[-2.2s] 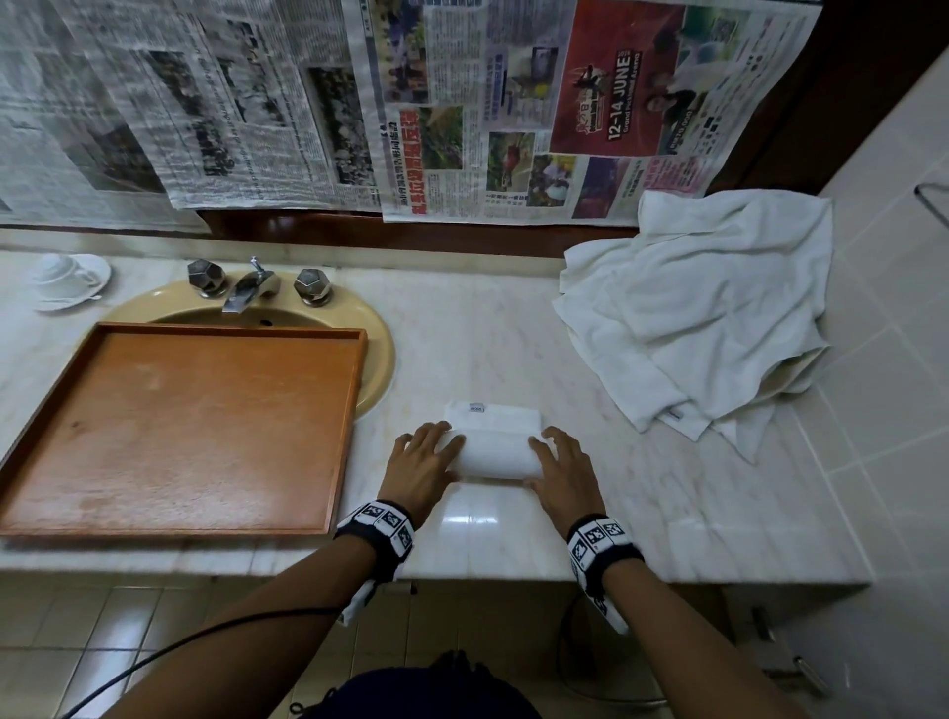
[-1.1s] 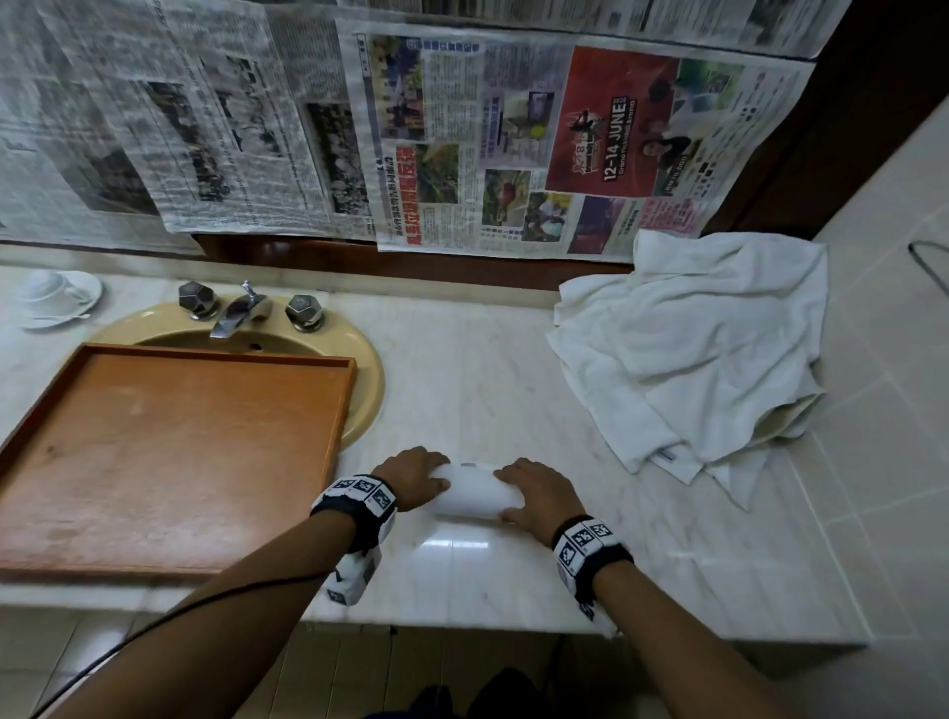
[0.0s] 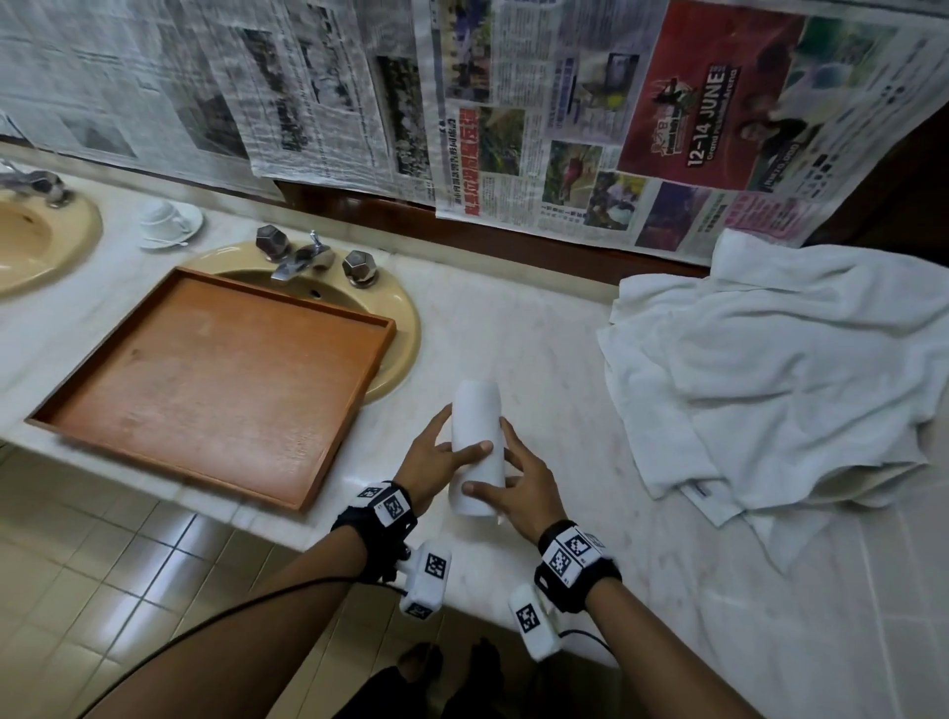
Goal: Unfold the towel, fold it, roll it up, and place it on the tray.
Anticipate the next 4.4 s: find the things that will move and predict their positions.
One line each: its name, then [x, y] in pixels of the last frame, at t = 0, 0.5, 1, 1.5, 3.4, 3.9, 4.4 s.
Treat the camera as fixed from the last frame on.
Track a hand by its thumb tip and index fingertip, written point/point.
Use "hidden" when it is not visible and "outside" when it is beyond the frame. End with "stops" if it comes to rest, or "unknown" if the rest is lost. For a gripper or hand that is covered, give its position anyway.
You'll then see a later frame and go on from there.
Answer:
white hand towel: [476, 442] [402, 399] [302, 336] hidden hidden hidden [314, 318]
left hand: [490, 445]/[464, 403] [416, 402]/[388, 351] [307, 339]/[309, 286] unknown
right hand: [462, 486]/[501, 413] [394, 450]/[433, 365] [362, 418]/[367, 411] unknown

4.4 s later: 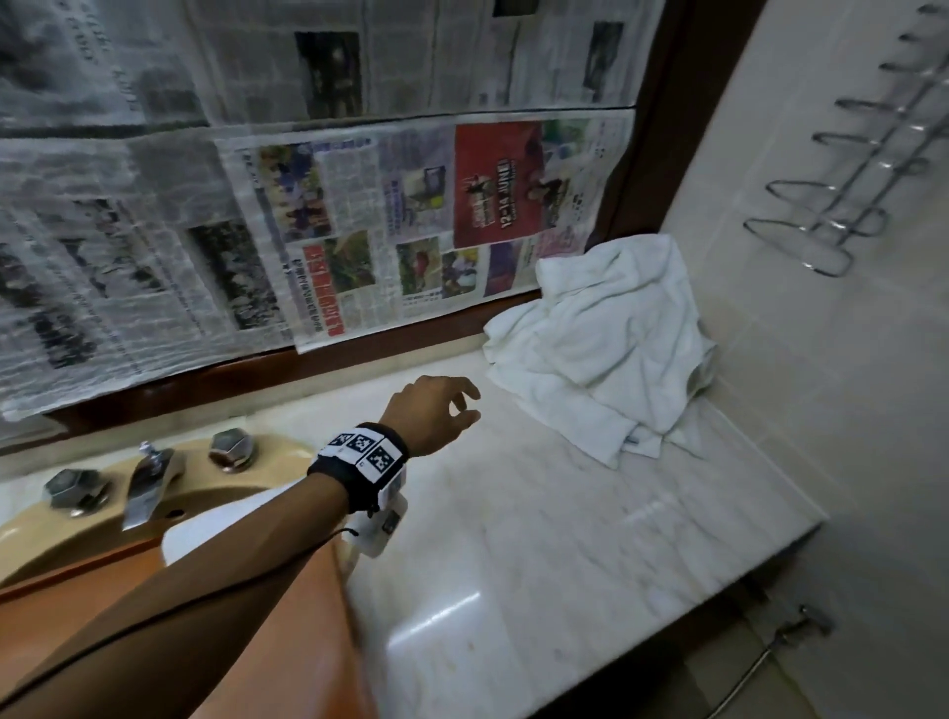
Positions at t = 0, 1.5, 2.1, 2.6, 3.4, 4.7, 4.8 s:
white hand towel: [611, 319] hidden [642, 276] [618, 325] [778, 310] [844, 385] [825, 386]

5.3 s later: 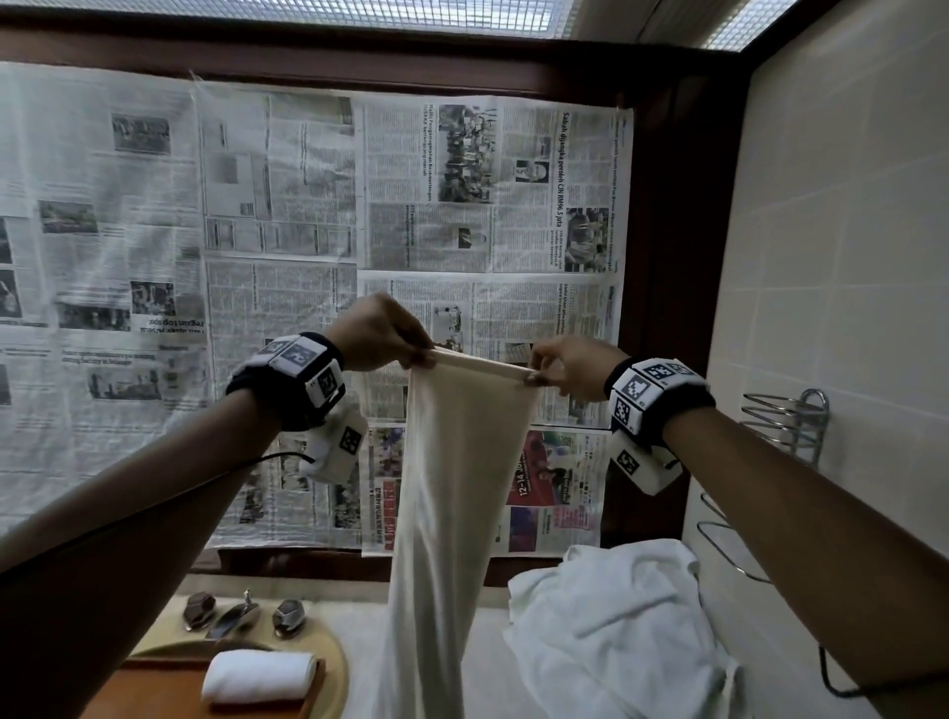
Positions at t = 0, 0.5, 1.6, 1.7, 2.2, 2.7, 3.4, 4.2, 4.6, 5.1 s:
white hand towel: [448, 534] [446, 514] [452, 537] [459, 541] [509, 616] outside outside outside outside outside
left hand: [429, 362]/[431, 352] [413, 321]/[408, 317] [400, 336]/[407, 324] [407, 329]/[409, 315] [423, 358]/[422, 355] [404, 628]/[401, 620] [411, 589]/[407, 587] [406, 643]/[409, 635] [418, 712]/[421, 673] outside/[427, 656]
right hand: [522, 382]/[534, 380] [521, 321]/[512, 323] [523, 326]/[523, 336] [529, 311]/[534, 331] [563, 338]/[558, 357] [502, 596]/[508, 612] [475, 577]/[475, 583] [477, 636]/[472, 631] outside/[459, 677] [453, 715]/[456, 656]

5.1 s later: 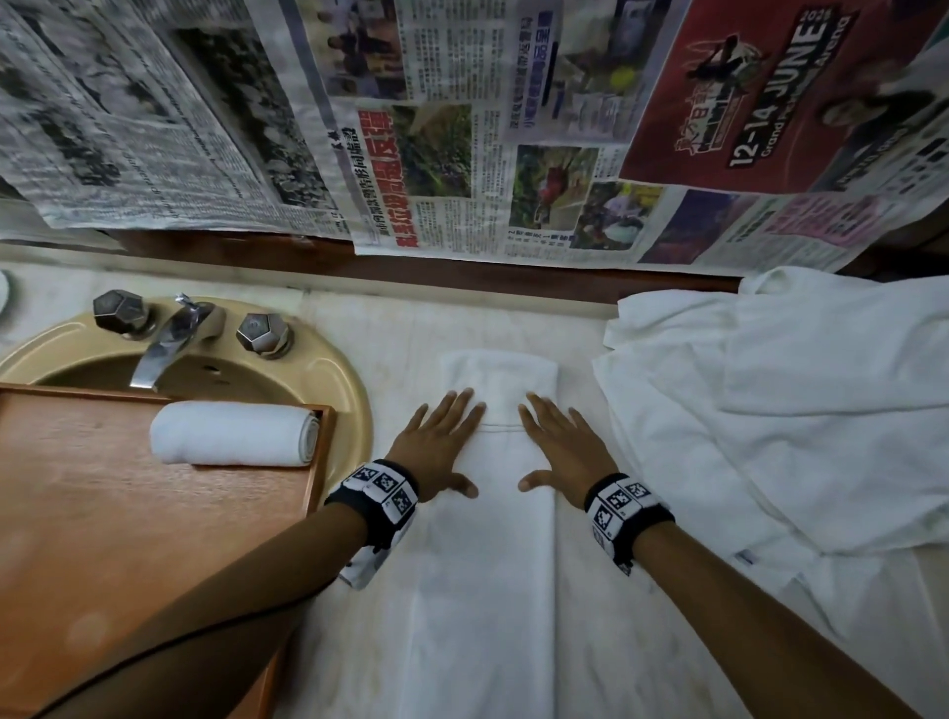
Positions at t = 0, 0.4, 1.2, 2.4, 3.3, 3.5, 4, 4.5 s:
white hand towel: [486, 541] [492, 488] [490, 495] [487, 511] [488, 543] [489, 552] [486, 579] [487, 585]
left hand: [478, 492]/[480, 402] [481, 412]/[485, 340] [479, 426]/[475, 385] [468, 501]/[460, 453] [461, 656]/[458, 591] [462, 682]/[456, 613] outside/[465, 710] outside
right hand: [517, 481]/[523, 403] [522, 405]/[526, 344] [533, 426]/[542, 388] [516, 510]/[529, 460] [511, 660]/[518, 603] [514, 679]/[525, 613] outside/[506, 706] outside

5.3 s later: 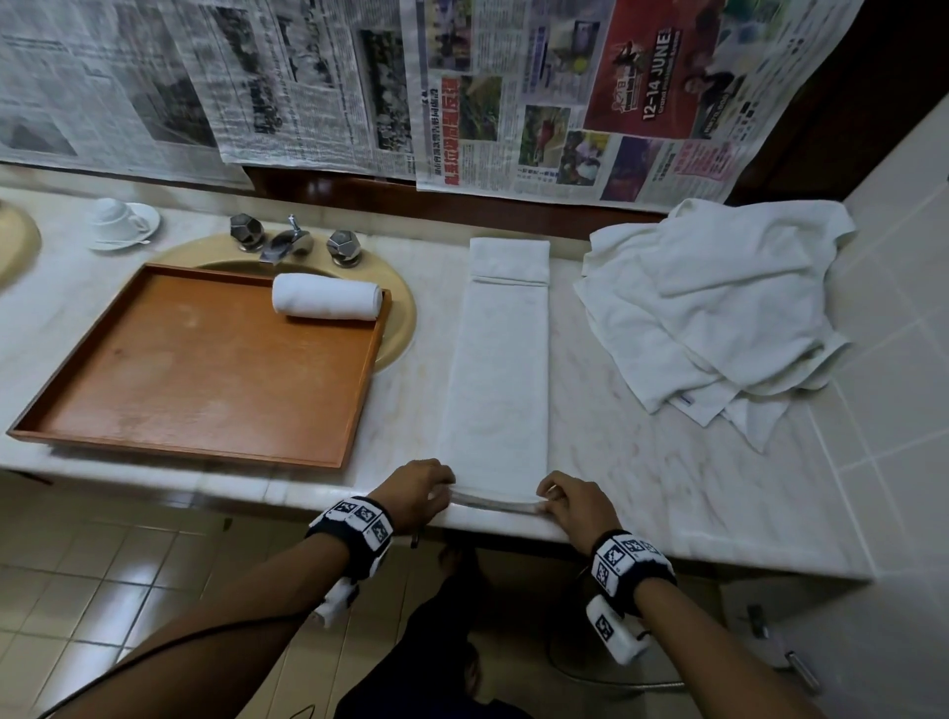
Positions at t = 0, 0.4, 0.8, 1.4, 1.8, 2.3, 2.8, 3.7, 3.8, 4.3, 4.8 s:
white hand towel: [500, 371] [502, 369] [503, 369] [503, 362] [504, 360] [504, 362] [501, 365] [500, 358] [500, 359] [498, 350] [498, 346]
left hand: [448, 489]/[451, 484] [451, 481]/[456, 474] [445, 506]/[440, 505] [454, 472]/[444, 480] [449, 463]/[457, 466] [444, 498]/[445, 488] [432, 472]/[463, 454] [458, 468]/[455, 463] [453, 464]/[456, 461] [449, 436]/[466, 425] [451, 460]/[460, 440]
right hand: [538, 506]/[539, 499] [545, 497]/[547, 495] [531, 515]/[532, 503] [555, 484]/[541, 477] [558, 492]/[537, 493] [544, 526]/[533, 499] [548, 477]/[536, 468] [542, 482]/[527, 470] [526, 494]/[525, 472] [533, 450]/[543, 444] [524, 479]/[528, 449]

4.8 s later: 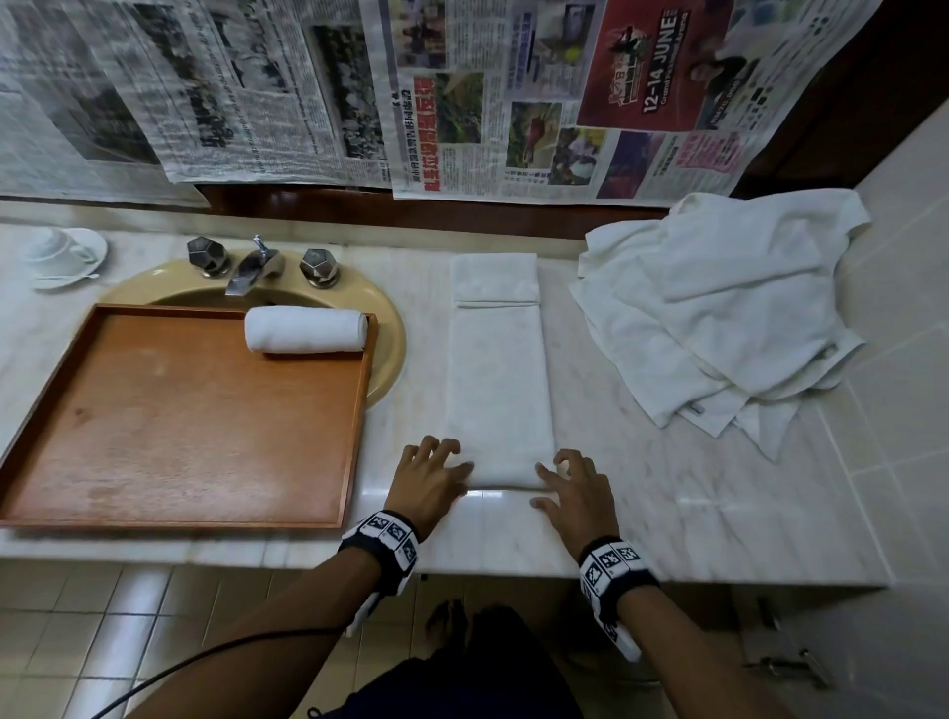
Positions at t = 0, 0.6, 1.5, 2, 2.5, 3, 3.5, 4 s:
white hand towel: [498, 375] [500, 365] [500, 354] [503, 360] [501, 358] [504, 370] stops
left hand: [459, 503]/[466, 481] [459, 449]/[464, 433] [463, 457]/[465, 438] [461, 433]/[474, 411] [474, 466]/[474, 433] [466, 437]/[477, 422] [479, 436]/[471, 418] [468, 430]/[473, 406]
right hand: [535, 515]/[538, 483] [544, 453]/[549, 447] [550, 453]/[537, 434] [545, 431]/[549, 424] [538, 454]/[541, 434] [541, 443]/[539, 427] [546, 427]/[545, 426] [540, 432]/[541, 411]

